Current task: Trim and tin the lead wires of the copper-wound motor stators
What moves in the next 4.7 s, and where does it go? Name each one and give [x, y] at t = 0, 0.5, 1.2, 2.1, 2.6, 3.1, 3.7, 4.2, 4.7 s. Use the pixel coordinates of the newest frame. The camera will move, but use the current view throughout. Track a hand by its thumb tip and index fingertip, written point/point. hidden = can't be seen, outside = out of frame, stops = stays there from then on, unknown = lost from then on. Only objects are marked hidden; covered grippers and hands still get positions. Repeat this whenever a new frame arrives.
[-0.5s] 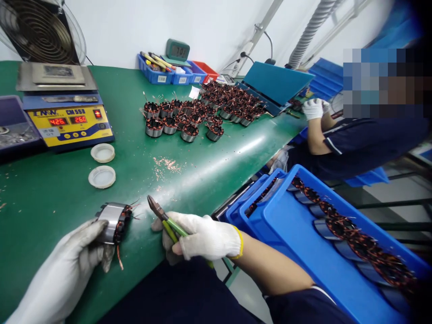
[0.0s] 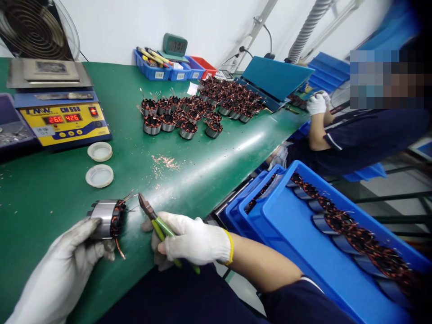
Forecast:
copper-wound motor stator: [108, 220] [109, 218] [106, 216] [75, 216] [55, 216] [59, 217] [71, 227] [70, 231] [119, 247]
green-handled wire cutters: [161, 227] [160, 226] [166, 214] [140, 251] [134, 251] [134, 243] [183, 190] [188, 192] [188, 192]
left hand: [108, 224]/[105, 225] [107, 223]/[104, 229] [99, 210]/[107, 206] unknown
right hand: [157, 256]/[143, 230] [158, 254]/[143, 230] [161, 238]/[151, 222] [117, 308]/[121, 249] [107, 308]/[116, 253] [120, 275]/[117, 248] [181, 198]/[182, 181] [27, 301]/[80, 199] [121, 270]/[110, 223]

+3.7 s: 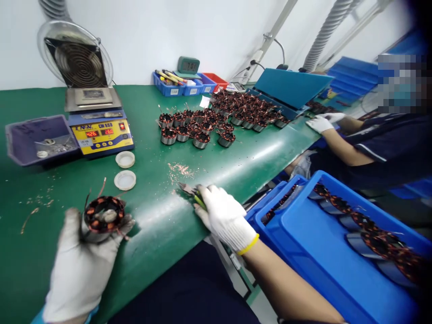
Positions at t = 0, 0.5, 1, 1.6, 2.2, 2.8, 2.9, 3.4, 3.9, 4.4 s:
copper-wound motor stator: [105, 220] [108, 221] [144, 241] [157, 227] [160, 228] [145, 168] [138, 167] [129, 170] [129, 162] [128, 163]
left hand: [77, 207]/[99, 201] [87, 230]/[115, 214] [116, 223]/[116, 216] [123, 225]/[111, 229] [139, 240]/[127, 245] [147, 233]/[138, 242] [148, 233]/[140, 241] [151, 231]/[141, 241] [150, 231]/[141, 242] [147, 232]/[139, 242]
right hand: [196, 203]/[197, 187] [81, 270]/[116, 195] [144, 262]/[136, 219] [157, 244]/[152, 209] [160, 247]/[155, 210] [146, 185]/[140, 161] [141, 183]/[135, 162] [132, 183]/[128, 170] [129, 179]/[121, 157] [124, 161]/[125, 163]

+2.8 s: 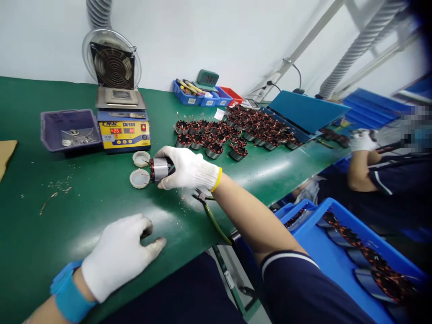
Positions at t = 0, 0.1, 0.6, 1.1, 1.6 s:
copper-wound motor stator: [161, 169] [154, 167] [145, 168] [147, 161] [145, 161]
right hand: [161, 186]/[157, 162] [156, 183]/[151, 162] [147, 182]/[143, 168] [146, 178]/[140, 156] [143, 159]/[142, 162]

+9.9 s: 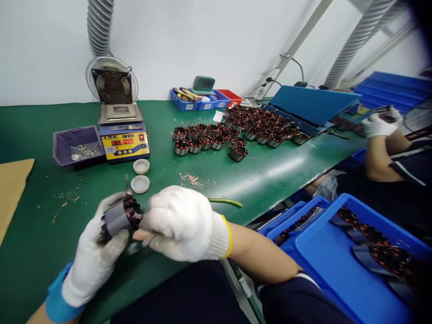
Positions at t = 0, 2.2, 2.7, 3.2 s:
copper-wound motor stator: [121, 219] hidden hidden [126, 227]
right hand: [130, 235]/[149, 227] [157, 214]/[166, 216] unknown

